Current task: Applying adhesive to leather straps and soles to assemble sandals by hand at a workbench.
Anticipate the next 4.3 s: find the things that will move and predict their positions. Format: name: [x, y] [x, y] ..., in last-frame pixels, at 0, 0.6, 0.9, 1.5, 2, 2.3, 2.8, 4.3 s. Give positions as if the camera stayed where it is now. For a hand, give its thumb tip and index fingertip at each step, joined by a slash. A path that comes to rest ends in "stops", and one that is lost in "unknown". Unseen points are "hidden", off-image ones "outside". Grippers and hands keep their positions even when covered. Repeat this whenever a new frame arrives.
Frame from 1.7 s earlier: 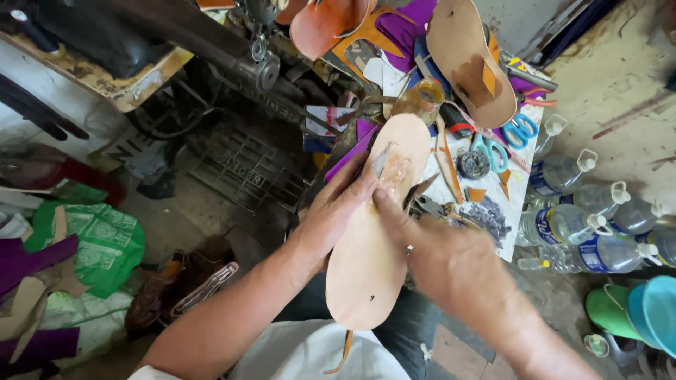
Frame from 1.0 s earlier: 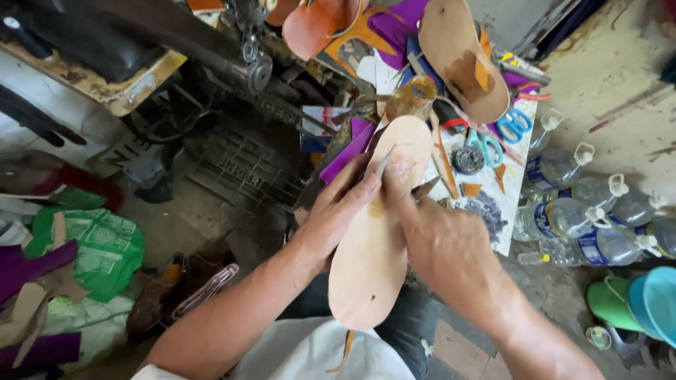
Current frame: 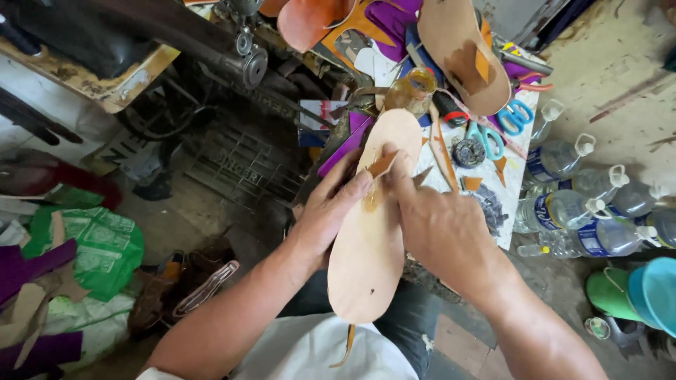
tan leather sandal with orange straps on a dark shoe last: [372, 216] [333, 188] [333, 169] [350, 169] stops
left hand: [367, 177]/[373, 148] [301, 147]/[321, 127] [289, 128]/[296, 111] [309, 153]/[305, 127] [323, 154]/[309, 127] stops
right hand: [412, 205]/[392, 150] [446, 123]/[435, 105] [430, 115]/[410, 92] [450, 67]/[440, 59] [408, 199]/[390, 148] [355, 190]/[362, 142] [337, 217]/[358, 155] [343, 232]/[373, 165]

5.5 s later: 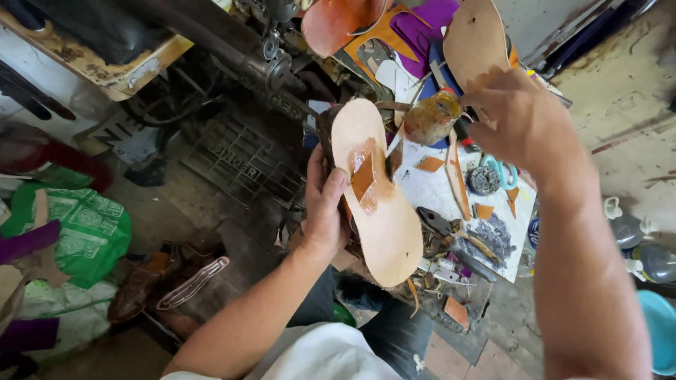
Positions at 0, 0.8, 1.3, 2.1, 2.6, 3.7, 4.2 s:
tan leather sandal with orange straps on a dark shoe last: [375, 193] [376, 191] [374, 192] [372, 189] [372, 190] [366, 197] [365, 203]
left hand: [340, 176]/[329, 143] [340, 175]/[331, 141] [348, 172]/[329, 139] [340, 174]/[332, 143] [337, 175]/[330, 142] [324, 176]/[332, 143] [323, 166]/[353, 146]
right hand: [470, 131]/[456, 104] [456, 197]/[435, 176] [430, 216]/[398, 191] [371, 254]/[364, 215] [375, 253]/[375, 206] [388, 255]/[390, 220] [452, 154]/[437, 111]

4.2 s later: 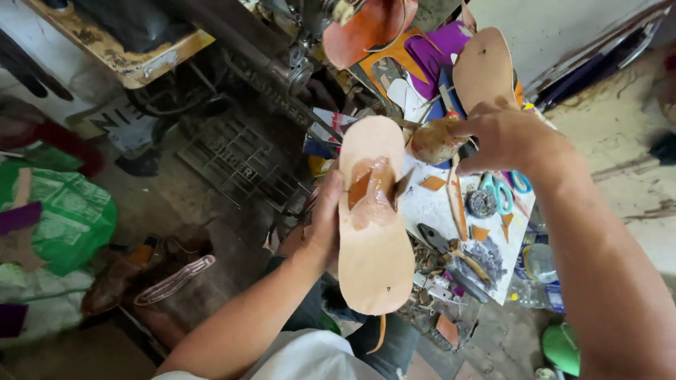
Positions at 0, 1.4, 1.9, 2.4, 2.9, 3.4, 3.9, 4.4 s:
tan leather sandal with orange straps on a dark shoe last: [374, 213] [387, 211] stops
left hand: [338, 173]/[366, 156] [361, 177]/[361, 144] [365, 177]/[363, 145] [372, 178]/[364, 146] [369, 178]/[363, 147] stops
right hand: [458, 174]/[446, 131] [433, 205]/[413, 182] [419, 233]/[407, 207] [433, 217]/[414, 210] [425, 187]/[419, 183] [459, 160]/[470, 132] [459, 153]/[457, 132] [449, 201]/[445, 176]

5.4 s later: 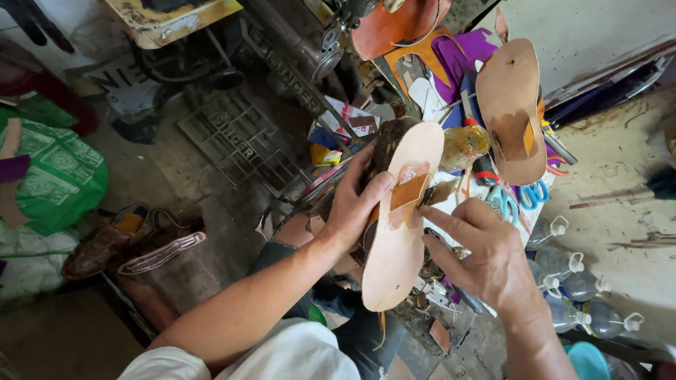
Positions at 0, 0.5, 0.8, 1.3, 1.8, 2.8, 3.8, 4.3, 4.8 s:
left hand: [392, 174]/[379, 140] [385, 176]/[377, 143] [383, 177]/[380, 146] [383, 176]/[379, 146] [383, 177]/[380, 148] [384, 177]/[379, 145] [377, 174]/[373, 148] [380, 176]/[374, 148] [381, 178]/[377, 150]
right hand: [430, 230]/[427, 204] [460, 207]/[471, 190] [457, 232]/[471, 217] [450, 223]/[458, 184] [484, 227]/[488, 183] [436, 237]/[424, 211] [438, 249]/[409, 196] [438, 227]/[422, 177] [410, 290]/[422, 219]

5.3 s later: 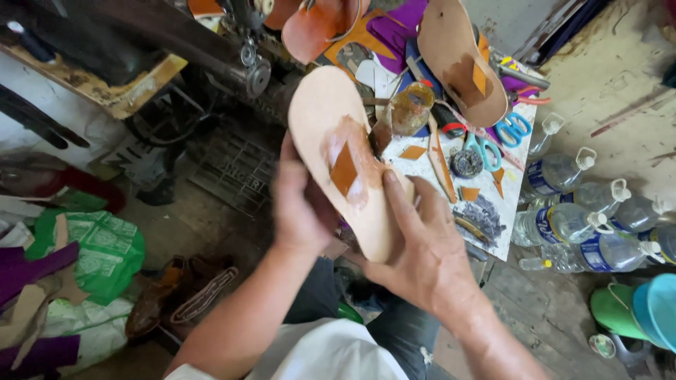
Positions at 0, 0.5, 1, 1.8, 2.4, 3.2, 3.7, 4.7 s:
tan leather sandal with orange straps on a dark shoe last: [351, 169] [335, 167] [325, 167] [342, 156] [364, 162] [367, 156] [342, 140] [350, 138]
left hand: [275, 164]/[305, 127] [293, 205]/[327, 181] [297, 203]/[305, 185] [299, 171]/[336, 171] [322, 177]/[352, 176] [322, 166]/[356, 165] [303, 155]/[333, 158] [309, 151]/[335, 149]
right hand: [362, 267]/[391, 175] [422, 137]/[424, 86] [427, 136]/[426, 113] [427, 200]/[412, 179] [412, 210]/[406, 177] [401, 211]/[396, 208] [422, 144]/[429, 126] [400, 200]/[400, 180]

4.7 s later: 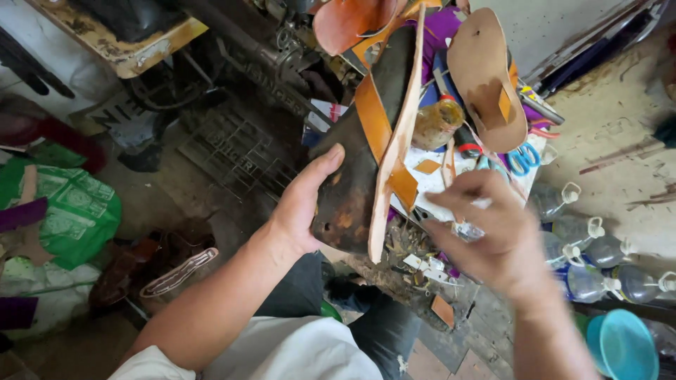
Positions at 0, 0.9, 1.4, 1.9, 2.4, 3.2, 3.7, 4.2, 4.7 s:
tan leather sandal with orange straps on a dark shoe last: [386, 146] [406, 169] [418, 172] [416, 170] [415, 171] [411, 173] [414, 168] [415, 178] [405, 162]
left hand: [341, 152]/[366, 154] [369, 166]/[385, 173] [375, 169]/[387, 174] [379, 167]/[395, 175] [377, 168]/[395, 178] [370, 169]/[387, 176] [378, 164]/[394, 173] [380, 165]/[394, 180] [360, 171]/[405, 170]
right hand: [430, 220]/[435, 201] [434, 229]/[430, 242] [435, 235]/[462, 237] [452, 246]/[443, 249] [436, 240]/[456, 219] [419, 234]/[445, 234] [434, 228]/[434, 244] [438, 232]/[438, 218] [380, 288]/[402, 241]

